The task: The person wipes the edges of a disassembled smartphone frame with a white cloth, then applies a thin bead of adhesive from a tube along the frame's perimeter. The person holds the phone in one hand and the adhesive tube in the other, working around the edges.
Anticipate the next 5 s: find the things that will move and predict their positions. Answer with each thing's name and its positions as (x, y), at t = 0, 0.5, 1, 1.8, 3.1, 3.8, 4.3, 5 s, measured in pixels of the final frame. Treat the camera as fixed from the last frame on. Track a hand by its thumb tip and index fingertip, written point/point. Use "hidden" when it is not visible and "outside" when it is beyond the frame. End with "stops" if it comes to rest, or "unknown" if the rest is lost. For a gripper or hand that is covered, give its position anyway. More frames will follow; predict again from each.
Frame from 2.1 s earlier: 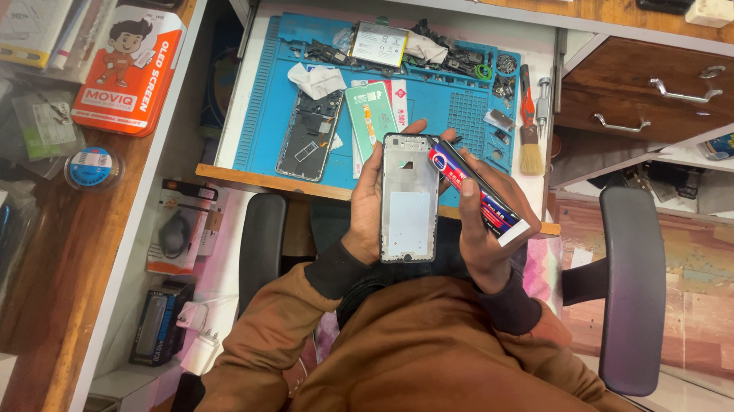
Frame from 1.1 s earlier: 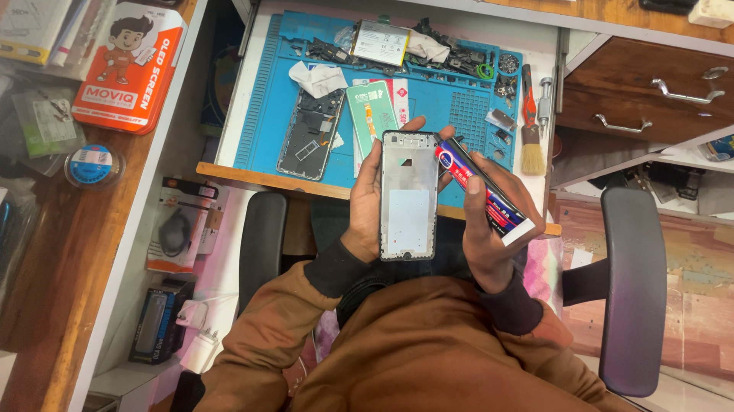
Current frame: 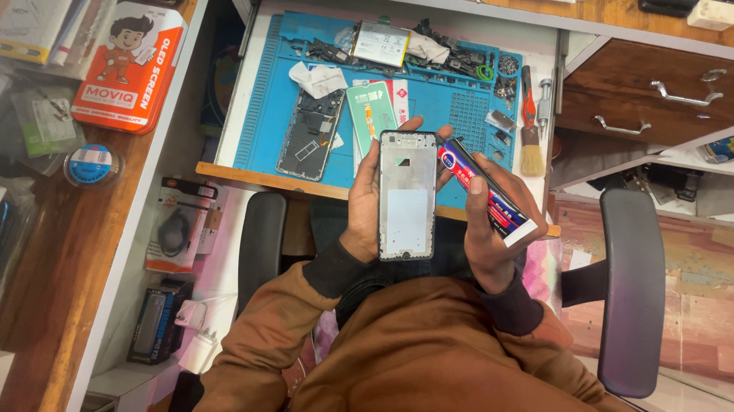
silver smartphone frame with black edges: (407, 196) (407, 195) (404, 193) (425, 184) (453, 162) (418, 146) (424, 155) (440, 171)
red and blue adhesive tube: (485, 191) (485, 191) (515, 179) (479, 169) (623, 110) (589, 116) (489, 200) (445, 219)
left hand: (373, 138)/(422, 118) (373, 139)/(420, 119) (368, 141)/(413, 117) (402, 193)/(379, 148) (412, 118)/(473, 97) (367, 108)/(430, 78) (395, 125)/(438, 95) (415, 145)/(460, 115)
right hand: (475, 179)/(484, 160) (473, 178)/(481, 158) (528, 171)/(513, 155) (517, 175)/(475, 159) (671, 98)/(602, 86) (633, 106)/(590, 107) (474, 203)/(477, 172) (432, 232)/(434, 196)

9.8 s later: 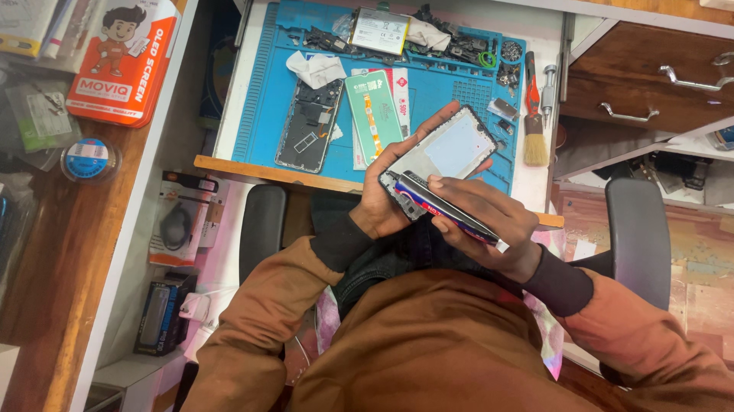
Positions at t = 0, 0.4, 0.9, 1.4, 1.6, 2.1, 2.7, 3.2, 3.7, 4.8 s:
red and blue adhesive tube: (448, 209) (451, 208) (452, 207) (455, 204) (457, 204) (457, 204) (460, 200) (463, 198) stops
right hand: (436, 217)/(439, 183) (437, 215)/(440, 181) (438, 214)/(442, 181) (442, 210)/(445, 179) (442, 209)/(444, 178) (441, 209)/(446, 178) (447, 202)/(450, 172) (448, 202)/(452, 171) (451, 201)/(454, 169) (455, 198)/(458, 169)

